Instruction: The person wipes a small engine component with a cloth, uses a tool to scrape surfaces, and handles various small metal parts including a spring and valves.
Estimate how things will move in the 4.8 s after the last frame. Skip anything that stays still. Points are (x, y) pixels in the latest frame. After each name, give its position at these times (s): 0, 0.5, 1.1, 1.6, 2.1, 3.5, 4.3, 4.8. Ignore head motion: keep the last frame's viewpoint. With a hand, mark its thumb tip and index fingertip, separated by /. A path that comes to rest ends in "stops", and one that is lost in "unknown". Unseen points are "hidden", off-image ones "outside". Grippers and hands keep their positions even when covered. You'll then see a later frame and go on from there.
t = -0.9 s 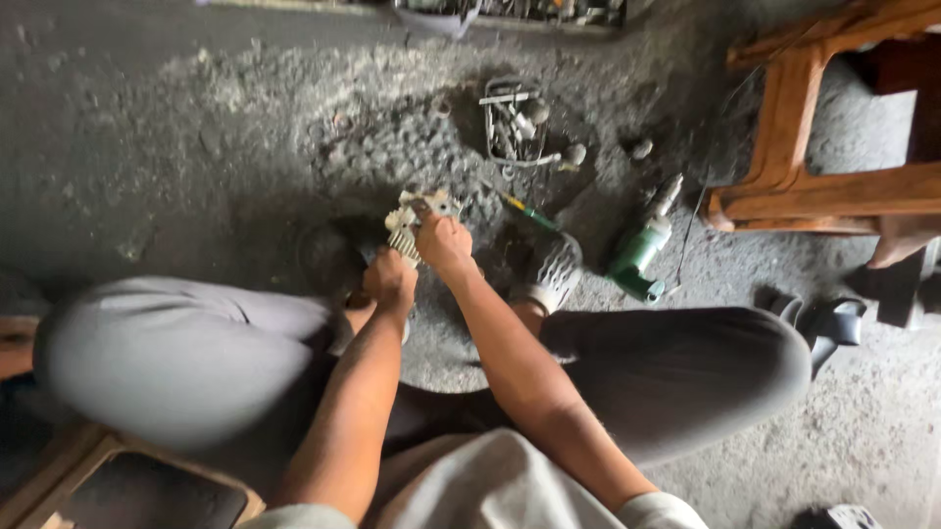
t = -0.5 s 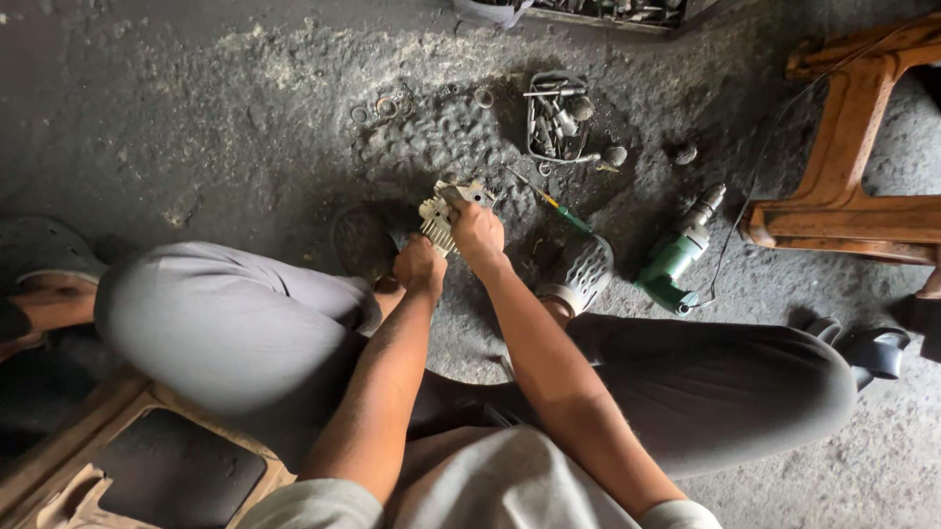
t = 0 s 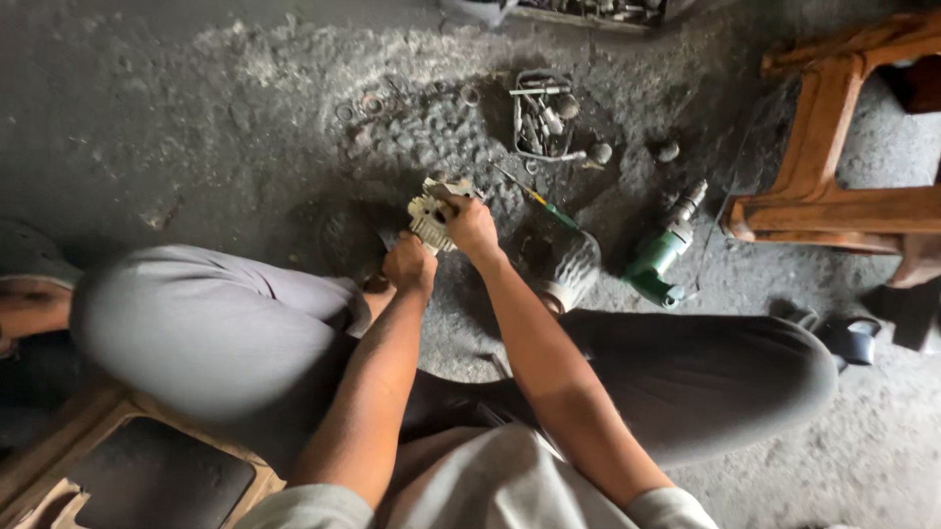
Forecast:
finned metal cylinder head: (440, 213) (444, 212) (442, 218) (440, 212) (447, 209) (449, 193) (450, 203) (449, 203)
flat metal scraper blade: (440, 194) (440, 192) (447, 191) (457, 191) (454, 231) (437, 205) (466, 213) (465, 233)
right hand: (445, 205)/(441, 194) (445, 205)/(446, 197) (443, 192)/(447, 187) (458, 202)/(457, 197) (452, 233)/(450, 227) (433, 224)/(441, 219) (460, 215)/(460, 208) (463, 238)/(478, 238)

